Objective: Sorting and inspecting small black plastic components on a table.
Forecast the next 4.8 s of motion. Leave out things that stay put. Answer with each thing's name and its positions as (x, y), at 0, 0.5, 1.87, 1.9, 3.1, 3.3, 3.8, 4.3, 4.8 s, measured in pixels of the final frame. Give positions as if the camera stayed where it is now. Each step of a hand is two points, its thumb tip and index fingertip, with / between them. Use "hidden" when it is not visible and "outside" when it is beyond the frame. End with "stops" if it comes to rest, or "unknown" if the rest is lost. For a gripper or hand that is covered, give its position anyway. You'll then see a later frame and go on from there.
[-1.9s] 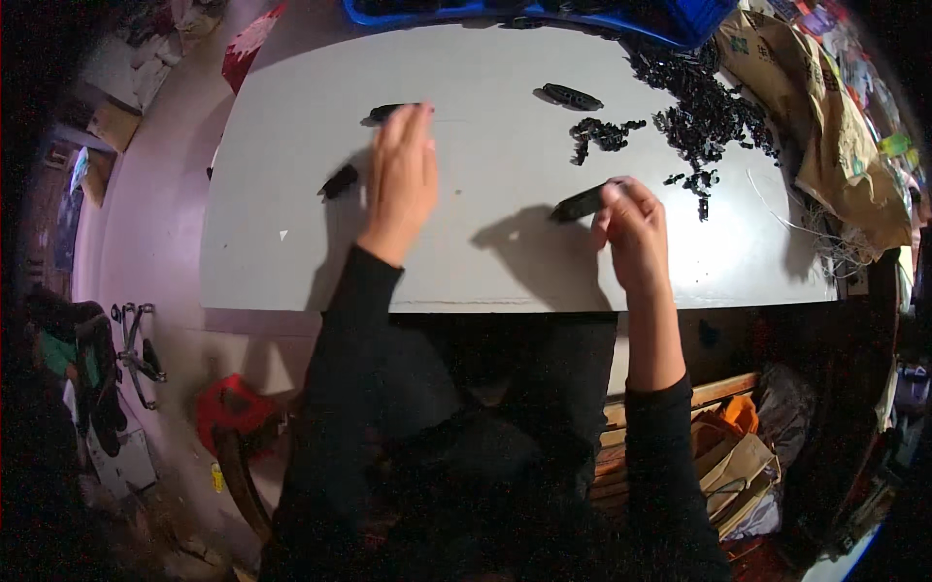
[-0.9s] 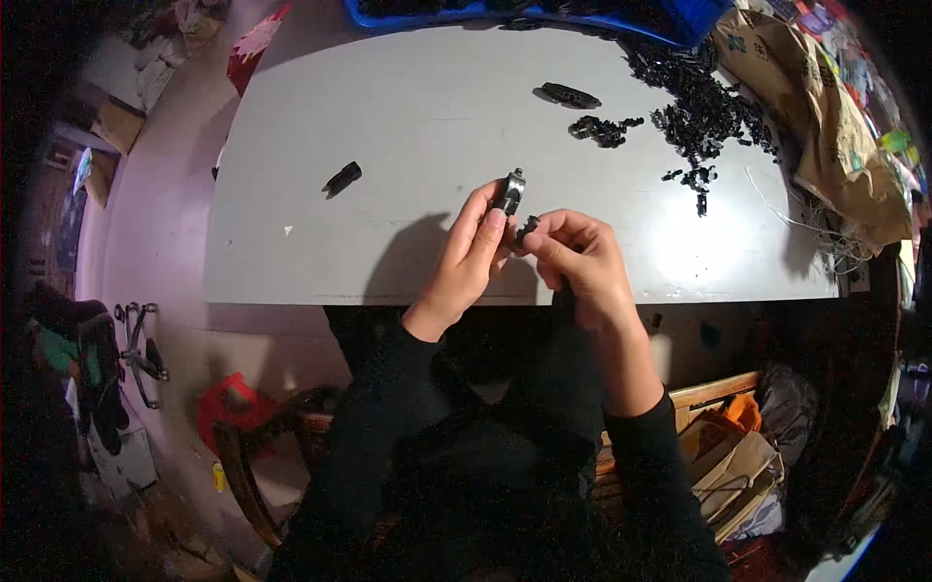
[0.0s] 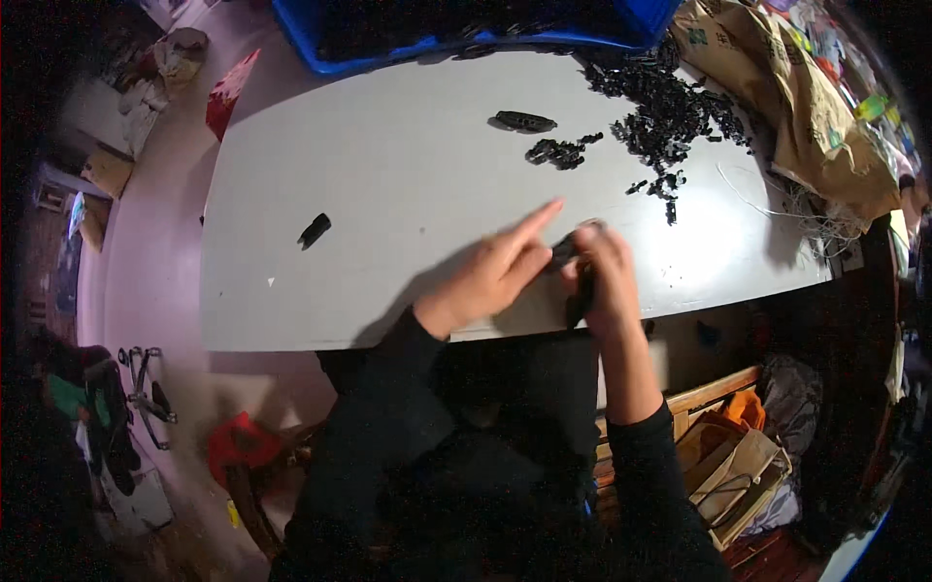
black oblong plastic housing: (524, 121) (515, 130) (492, 375) (493, 378) hidden hidden hidden hidden hidden
heap of black plastic housings: (473, 17) (473, 17) (473, 17) (473, 17) (473, 17) (473, 17) (427, 4) (425, 49) (406, 61)
left hand: (534, 238)/(550, 191) (508, 140)/(509, 122) (485, 397)/(494, 344) (483, 400)/(492, 349) (408, 127)/(407, 113) (514, 165)/(514, 147) (551, 222)/(551, 206) (563, 180)/(550, 182) (600, 214)/(606, 203)
right hand: (571, 231)/(570, 243) (613, 197)/(621, 193) (481, 380)/(484, 363) (480, 383)/(483, 366) (511, 20)/outside outside outside outside outside

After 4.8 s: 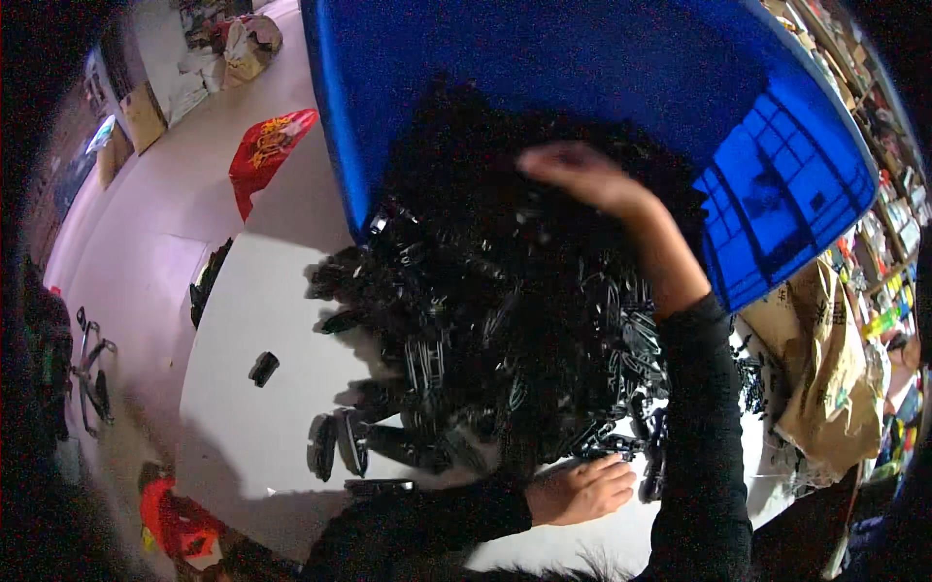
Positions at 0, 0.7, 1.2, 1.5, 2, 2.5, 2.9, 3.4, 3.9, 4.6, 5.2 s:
heap of black plastic housings: (502, 320) (481, 334) (456, 374) (488, 390) (479, 396) (475, 402) (475, 409) (465, 399) stops
black oblong plastic housing: hidden hidden hidden hidden hidden hidden hidden (567, 562) outside outside hidden
small black plastic clip: hidden hidden hidden hidden hidden hidden hidden (605, 550) (588, 578) hidden hidden
left hand: (621, 502)/(629, 491) (609, 510)/(621, 496) (591, 530)/(611, 516) (596, 537)/(607, 529) (562, 550)/(568, 538) (539, 560)/(572, 550) (534, 571)/(556, 562) (538, 573)/(552, 567) outside/(542, 580) outside (469, 568)/(479, 556)
right hand: (543, 162)/(541, 153) (566, 196)/(554, 178) (540, 325)/(532, 281) (645, 330)/(653, 300) (572, 398)/(589, 358) (674, 439)/(685, 410) (632, 481)/(657, 456) (612, 557)/(616, 547) (591, 580)/(591, 579) outside (611, 554)/(617, 549)

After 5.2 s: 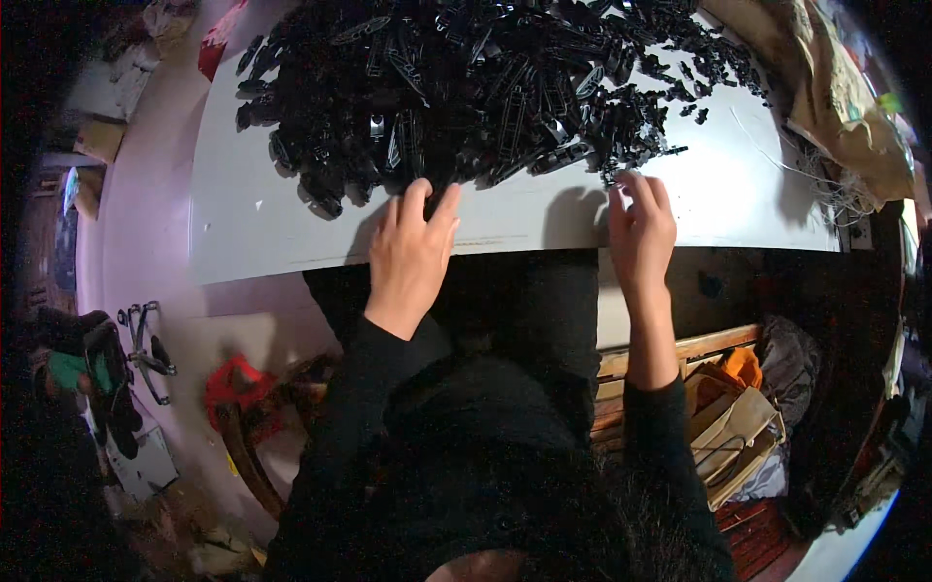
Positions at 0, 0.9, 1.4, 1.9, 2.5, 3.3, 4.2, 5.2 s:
black oblong plastic housing: (434, 196) (489, 232) (496, 237) (518, 260) hidden hidden hidden hidden
small black plastic clip: (613, 180) (569, 223) (511, 260) hidden hidden hidden hidden hidden
black oblong plastic housing: hidden (385, 203) (385, 203) (385, 203) (387, 209) (464, 224) hidden hidden
small black plastic clip: hidden hidden hidden hidden (631, 176) (620, 196) hidden hidden
black oblong plastic housing: hidden hidden hidden hidden hidden (414, 195) (414, 195) (472, 224)
small black plastic clip: hidden hidden hidden hidden hidden hidden (619, 184) (495, 264)
left hand: (450, 222)/(451, 190) (482, 245)/(493, 220) (478, 250)/(484, 213) (504, 292)/(503, 230) (394, 212)/(380, 191) (442, 234)/(464, 224) (470, 288)/(457, 246) (452, 240)/(468, 213)
right hand: (617, 192)/(620, 183) (578, 231)/(578, 226) (512, 273)/(512, 274) (511, 271)/(517, 257) (644, 175)/(652, 171) (615, 203)/(612, 205) (531, 260)/(541, 251) (503, 274)/(507, 273)

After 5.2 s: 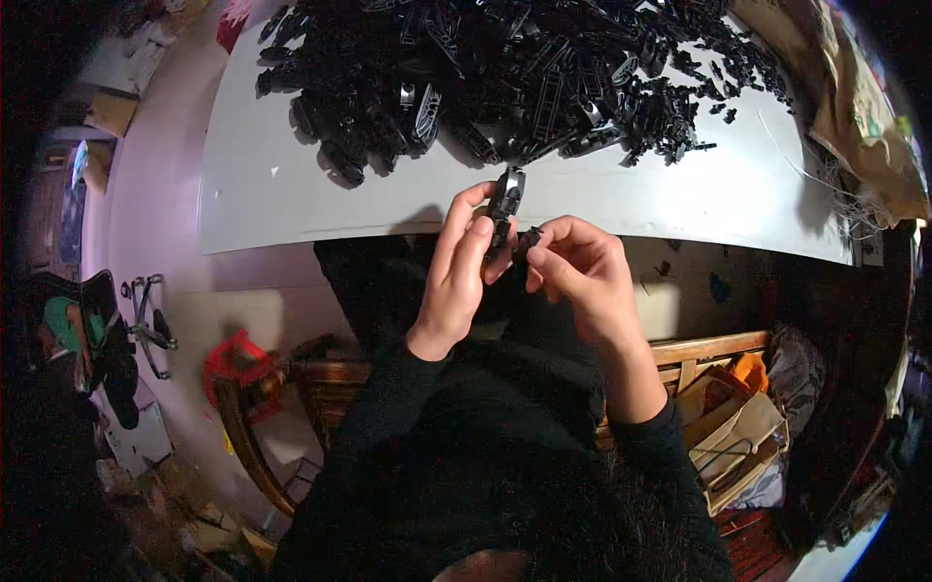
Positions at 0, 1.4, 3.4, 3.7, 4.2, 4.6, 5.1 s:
black oblong plastic housing: (475, 141) (475, 141) (514, 218) (523, 226) hidden hidden hidden
black oblong plastic housing: (342, 163) (342, 163) (342, 163) (342, 163) (342, 163) (355, 197) (489, 218)
left hand: (483, 214)/(499, 189) (495, 299)/(516, 245) (516, 254)/(501, 183) (521, 264)/(514, 192) (430, 256)/(436, 213) (341, 209)/(341, 181) (503, 242)/(496, 205)
right hand: (534, 253)/(537, 252) (506, 287)/(520, 262) (528, 258)/(522, 248) (525, 257)/(525, 247) (505, 275)/(503, 261) (647, 156)/(656, 164) (616, 208)/(614, 216)

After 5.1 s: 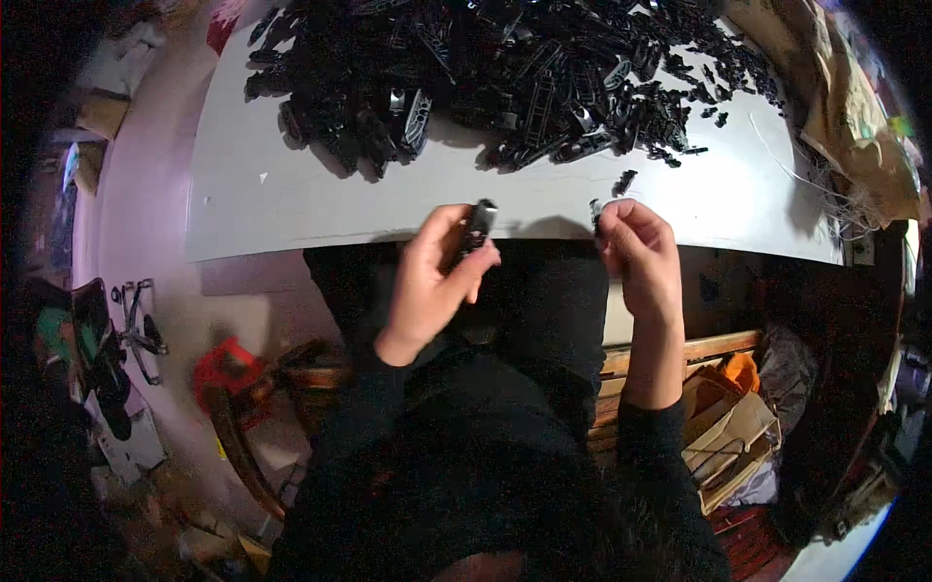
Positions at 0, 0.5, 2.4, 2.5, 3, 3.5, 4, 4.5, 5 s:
black oblong plastic housing: (478, 226) (508, 220) hidden hidden hidden hidden hidden hidden hidden
small black plastic clip: (597, 217) (517, 246) hidden hidden hidden hidden hidden hidden hidden
black oblong plastic housing: hidden hidden (460, 194) (470, 197) (521, 226) hidden hidden hidden hidden
small black plastic clip: (623, 182) (623, 182) (627, 185) (596, 199) hidden hidden hidden hidden hidden
black oblong plastic housing: hidden hidden (456, 152) (456, 152) (456, 152) (456, 152) (462, 183) (502, 210) (531, 235)
small black plastic clip: hidden hidden hidden hidden hidden hidden (638, 195) (530, 255) (537, 249)
left hand: (492, 249)/(485, 212) (506, 251)/(498, 192) (460, 212)/(460, 180) (473, 218)/(480, 195) (511, 260)/(506, 201) (459, 245)/(477, 202) (449, 205)/(447, 165) (489, 231)/(500, 194) (523, 262)/(524, 201)
right hand: (605, 214)/(603, 222) (515, 257)/(518, 254) (637, 195)/(633, 182) (599, 209)/(602, 202) (524, 237)/(528, 241) (593, 230)/(597, 214) (640, 203)/(646, 201) (541, 259)/(544, 258) (530, 249)/(539, 232)

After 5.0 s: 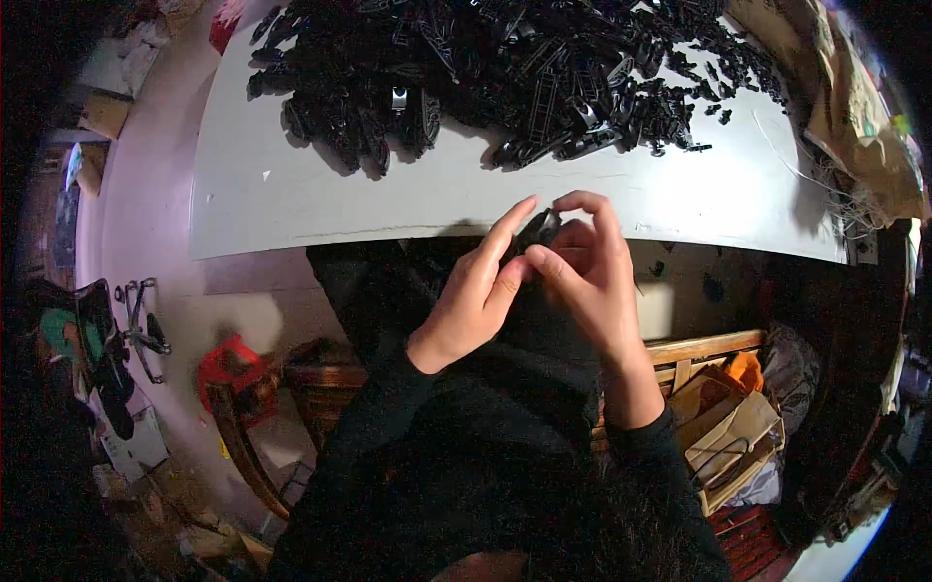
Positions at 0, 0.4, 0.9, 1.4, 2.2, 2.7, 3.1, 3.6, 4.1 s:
black oblong plastic housing: (376, 148) (376, 148) (376, 148) (378, 159) (381, 175) (469, 196) (500, 217) (517, 270) hidden
small black plastic clip: hidden hidden hidden hidden (628, 198) (497, 242) hidden hidden hidden
left hand: (528, 259)/(530, 197) (529, 259)/(527, 202) (530, 282)/(540, 219) (401, 166)/(383, 152) (382, 194)/(371, 173) (462, 224)/(462, 179) (496, 248)/(493, 189) (487, 265)/(511, 233) (507, 161)/(495, 145)
right hand: (536, 245)/(545, 229) (547, 244)/(557, 241) (543, 247)/(551, 249) (647, 181)/(648, 174) (630, 197)/(625, 201) (497, 253)/(499, 245) (508, 233)/(515, 221) (504, 287)/(514, 284) (578, 225)/(584, 217)

